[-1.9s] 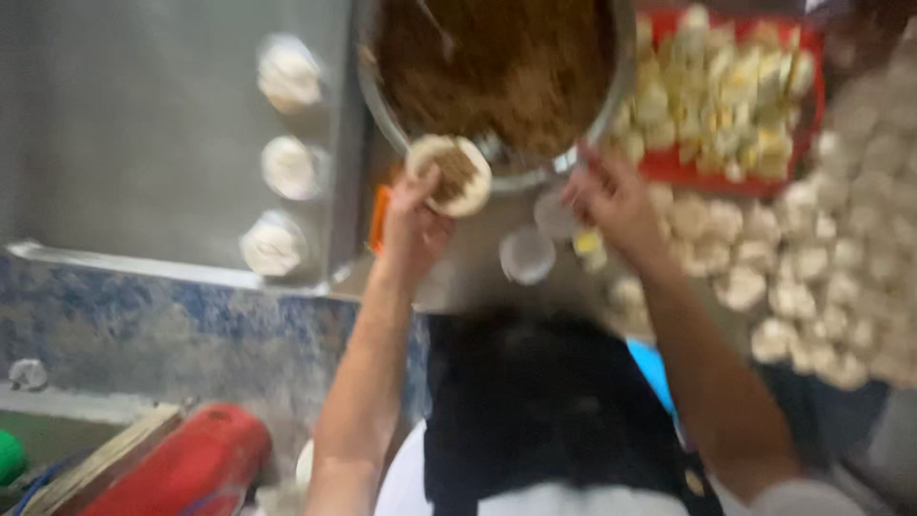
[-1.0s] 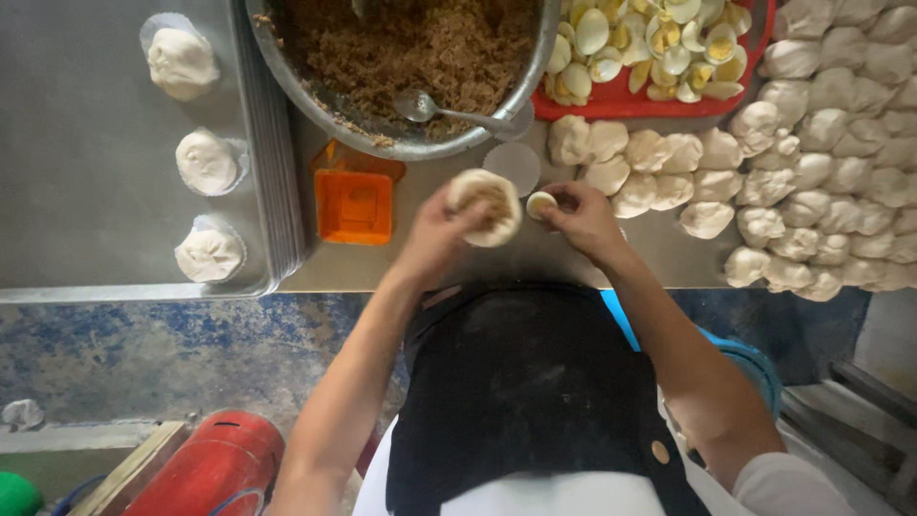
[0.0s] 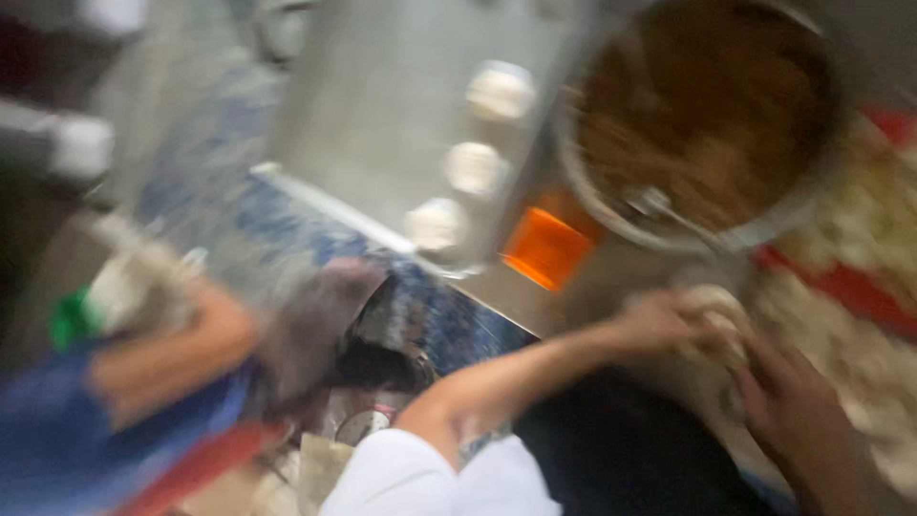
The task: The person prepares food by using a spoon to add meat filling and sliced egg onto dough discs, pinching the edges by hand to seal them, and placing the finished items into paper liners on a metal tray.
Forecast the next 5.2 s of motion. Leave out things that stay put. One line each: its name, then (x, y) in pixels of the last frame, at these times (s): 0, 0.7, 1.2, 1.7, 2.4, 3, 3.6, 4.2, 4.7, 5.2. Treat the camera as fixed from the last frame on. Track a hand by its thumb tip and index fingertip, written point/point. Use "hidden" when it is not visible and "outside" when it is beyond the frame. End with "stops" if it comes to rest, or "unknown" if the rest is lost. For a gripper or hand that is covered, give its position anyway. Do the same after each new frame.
filled dough bun: (715, 318) (726, 320) (730, 304) (741, 317) (717, 341) (712, 349) (719, 322) (724, 319) (723, 317) (718, 333)
boiled egg slice: (730, 349) (726, 333) (732, 299) (751, 317) (719, 335) hidden hidden hidden hidden hidden
left hand: (717, 333)/(717, 320) (730, 340)/(750, 313) (730, 308)/(749, 273) (757, 331)/(775, 291) (734, 358)/(753, 334) (714, 346)/(750, 337) (721, 326)/(745, 292) (707, 324)/(732, 291) (759, 339)/(753, 287) (744, 321)/(754, 320)
right hand: (742, 373)/(744, 337) (761, 358)/(774, 344) (832, 337)/(844, 322) (777, 342)/(801, 323) (735, 365)/(750, 351) (729, 365)/(747, 341) (729, 353)/(757, 326) (722, 340)/(755, 321) (737, 351)/(753, 327) (729, 356)/(751, 335)

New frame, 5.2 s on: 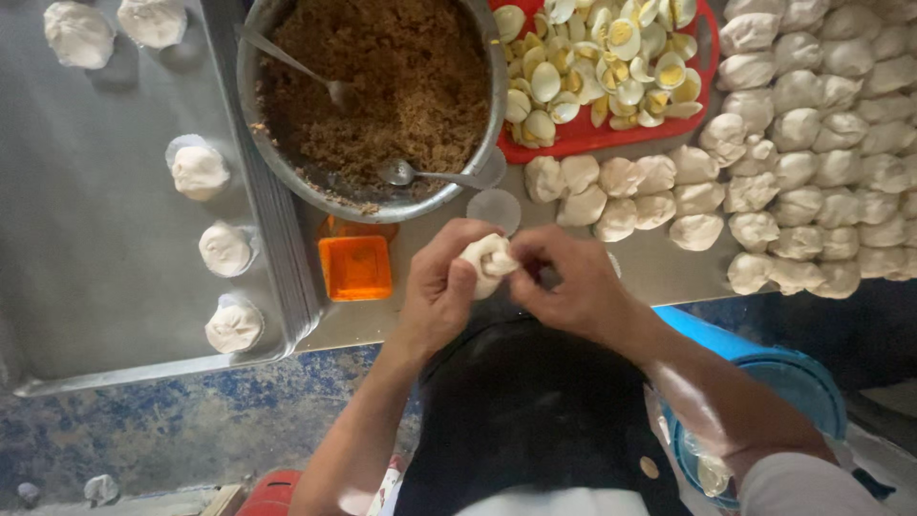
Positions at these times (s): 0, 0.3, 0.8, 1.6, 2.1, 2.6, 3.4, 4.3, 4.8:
filled dough bun: (487, 264) (492, 271) (487, 242) (488, 245) (523, 240) (468, 280) (649, 264) stops
dough piece for a bun: (696, 232) (696, 232) (696, 232) (696, 232) (696, 232) (696, 232) (696, 232) (465, 362) (462, 412)
white paper liner: hidden hidden hidden hidden (469, 259) (457, 282) (644, 271) stops
left hand: (467, 262)/(499, 237) (481, 250)/(511, 240) (484, 241)/(491, 214) (474, 231)/(481, 217) (370, 238)/(386, 205) (417, 279)/(445, 268) (404, 259)/(411, 257) (410, 257)/(478, 173) (384, 335)/(440, 227)
right hand: (511, 274)/(513, 246) (512, 278)/(510, 254) (513, 247)/(516, 223) (508, 276)/(514, 226) (519, 261)/(519, 216) (478, 297)/(457, 271) (653, 260)/(683, 235) (452, 351)/(456, 235) (497, 391)/(455, 324)

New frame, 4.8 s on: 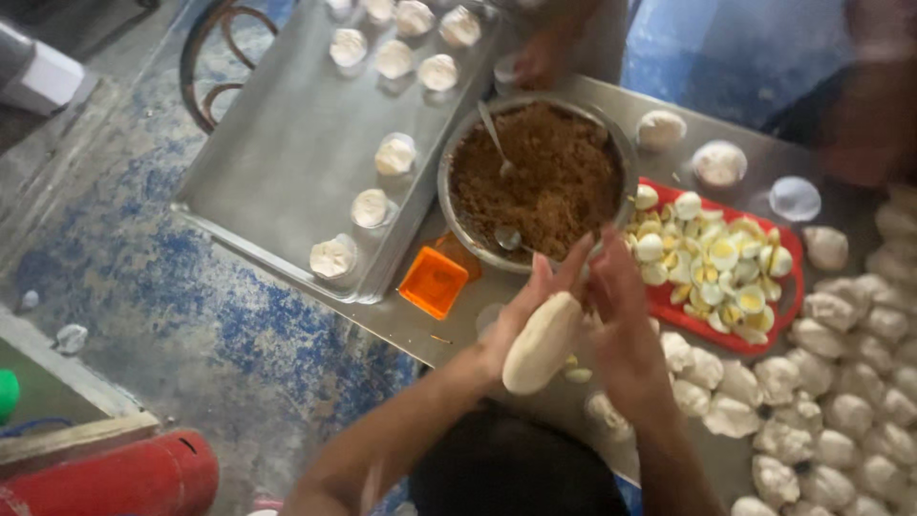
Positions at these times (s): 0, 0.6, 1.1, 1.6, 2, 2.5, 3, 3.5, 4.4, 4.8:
dough piece for a bun: (542, 344) (572, 372) (538, 355) (498, 291) (484, 239) (480, 253) (525, 196) (514, 206) (496, 202) (497, 199)
metal spoon: (521, 247) (521, 247) (534, 237) (525, 221) (536, 207) (544, 231) (557, 216) (571, 214) (544, 232) (542, 227)
left hand: (538, 257)/(589, 239) (577, 374)/(576, 369) (534, 334)/(545, 338) (489, 279)/(500, 287) (480, 237)/(489, 236) (472, 235)/(487, 244) (530, 187)/(536, 180) (513, 204)/(522, 198) (495, 195)/(506, 187) (499, 199)/(505, 186)
right hand: (585, 331)/(587, 272) (621, 362)/(611, 355) (563, 250)/(580, 235) (529, 220)/(538, 227) (534, 221)/(538, 209) (551, 240)/(550, 230) (548, 249)/(557, 219) (568, 237)/(568, 214) (545, 248)/(546, 226) (542, 242)/(545, 216)

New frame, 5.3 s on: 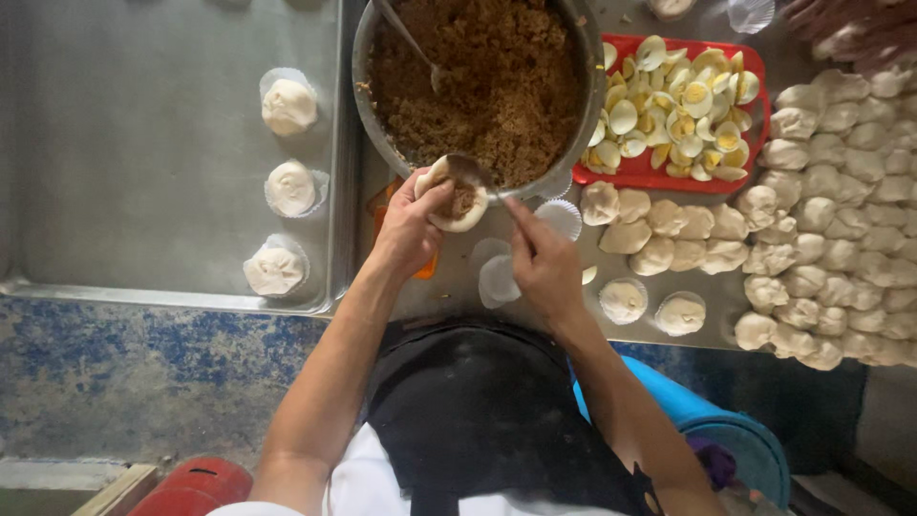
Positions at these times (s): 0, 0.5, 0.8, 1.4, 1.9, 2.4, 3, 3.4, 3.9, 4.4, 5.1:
dough piece for a bun: (453, 195) (452, 206) (465, 207) (473, 223) (509, 255) (530, 277) (531, 274) (516, 262) (521, 272) (527, 263) (548, 282)
metal spoon: (487, 186) (486, 205) (483, 178) stops
boiled egg slice: (589, 274) (589, 274) (589, 274) (584, 275) (580, 267) (542, 274) (531, 269) (513, 257) (513, 268) (514, 263) (541, 283)
egg yolk piece: hidden hidden hidden hidden (565, 285) (565, 285) (565, 285) (565, 285) (577, 282) (555, 255) (572, 267)
left hand: (444, 184)/(449, 168) (446, 198)/(455, 184) (449, 188)/(463, 180) (451, 202)/(475, 193) (510, 243)/(520, 236) (538, 283)/(546, 260) (535, 274)/(546, 255) (519, 259)/(525, 236) (524, 278)/(528, 248) (519, 269)/(535, 232) (547, 289)/(567, 256)
right hand: (516, 232)/(510, 195) (529, 237)/(533, 211) (622, 273)/(629, 261) (575, 270)/(588, 267) (587, 268)/(591, 254) (554, 283)/(560, 269) (543, 280)/(545, 264) (590, 278)/(596, 269) (565, 280)/(575, 274) (558, 285)/(575, 250) (574, 299)/(583, 255)

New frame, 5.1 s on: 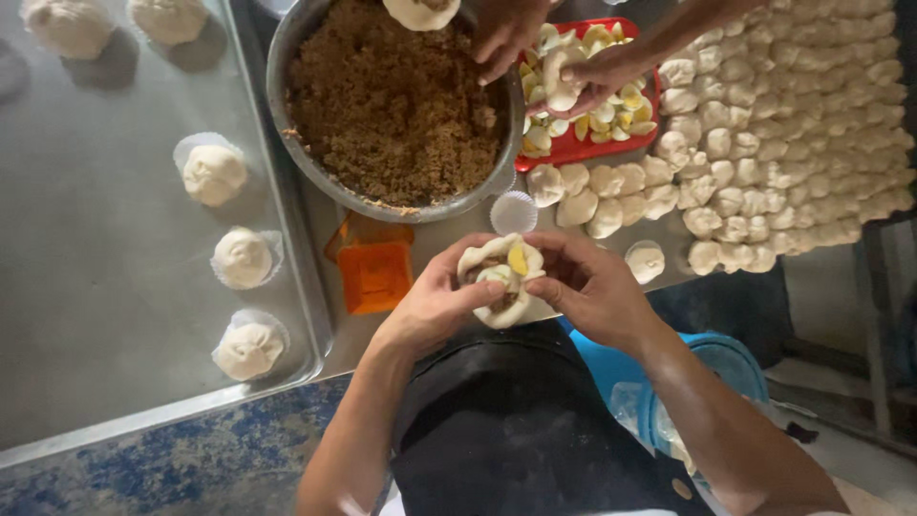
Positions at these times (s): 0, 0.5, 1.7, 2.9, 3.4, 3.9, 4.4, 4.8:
dough piece for a bun: (500, 278) (510, 295) (654, 329) (710, 387) (696, 304) (680, 306) (615, 319) (526, 311)
egg yolk piece: (517, 259) (515, 287) (684, 352) hidden hidden hidden hidden hidden
left hand: (501, 287)/(511, 247) (511, 295)/(524, 261) (660, 339)/(655, 297) (727, 412)/(726, 349) (718, 317)/(698, 267) (695, 278)/(702, 268) (611, 315)/(613, 286) (509, 310)/(516, 287)
right hand: (530, 288)/(527, 241) (531, 310)/(527, 254) (665, 352)/(690, 308) (720, 376)/(736, 356) (714, 303)/(715, 285) (697, 312)/(708, 279) (641, 323)/(642, 301) (572, 360)/(564, 307)

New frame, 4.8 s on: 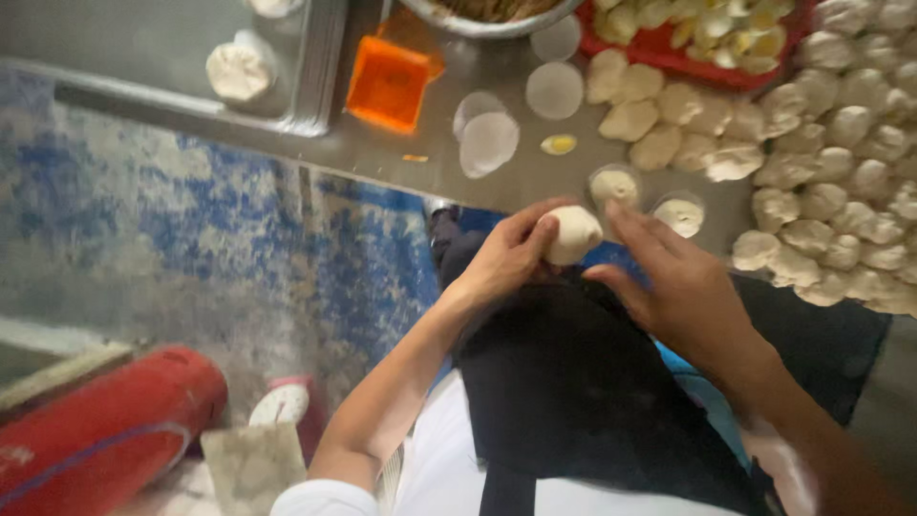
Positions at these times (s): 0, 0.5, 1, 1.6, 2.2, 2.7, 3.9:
dough piece for a bun: (570, 234) (560, 91) (541, 120) (682, 228) (693, 195) (676, 227) (59, 23)
sealed bun in paper liner: (613, 188) (613, 188) (613, 188) (613, 188) (596, 187) (612, 184) outside
white paper liner: (555, 90) (555, 90) (533, 112) (676, 231) (689, 196) (673, 231) (50, 31)
left hand: (553, 221)/(570, 210) (463, 187)/(477, 182) (525, 67)/(552, 106) (556, 103)/(556, 85) (595, 214)/(608, 197) (624, 216)/(625, 204) outside
right hand: (600, 276)/(616, 213) (554, 110)/(561, 78) (543, 113)/(542, 100) (676, 231)/(709, 228) (673, 201)/(714, 172) (654, 231)/(688, 197) (76, 56)/outside

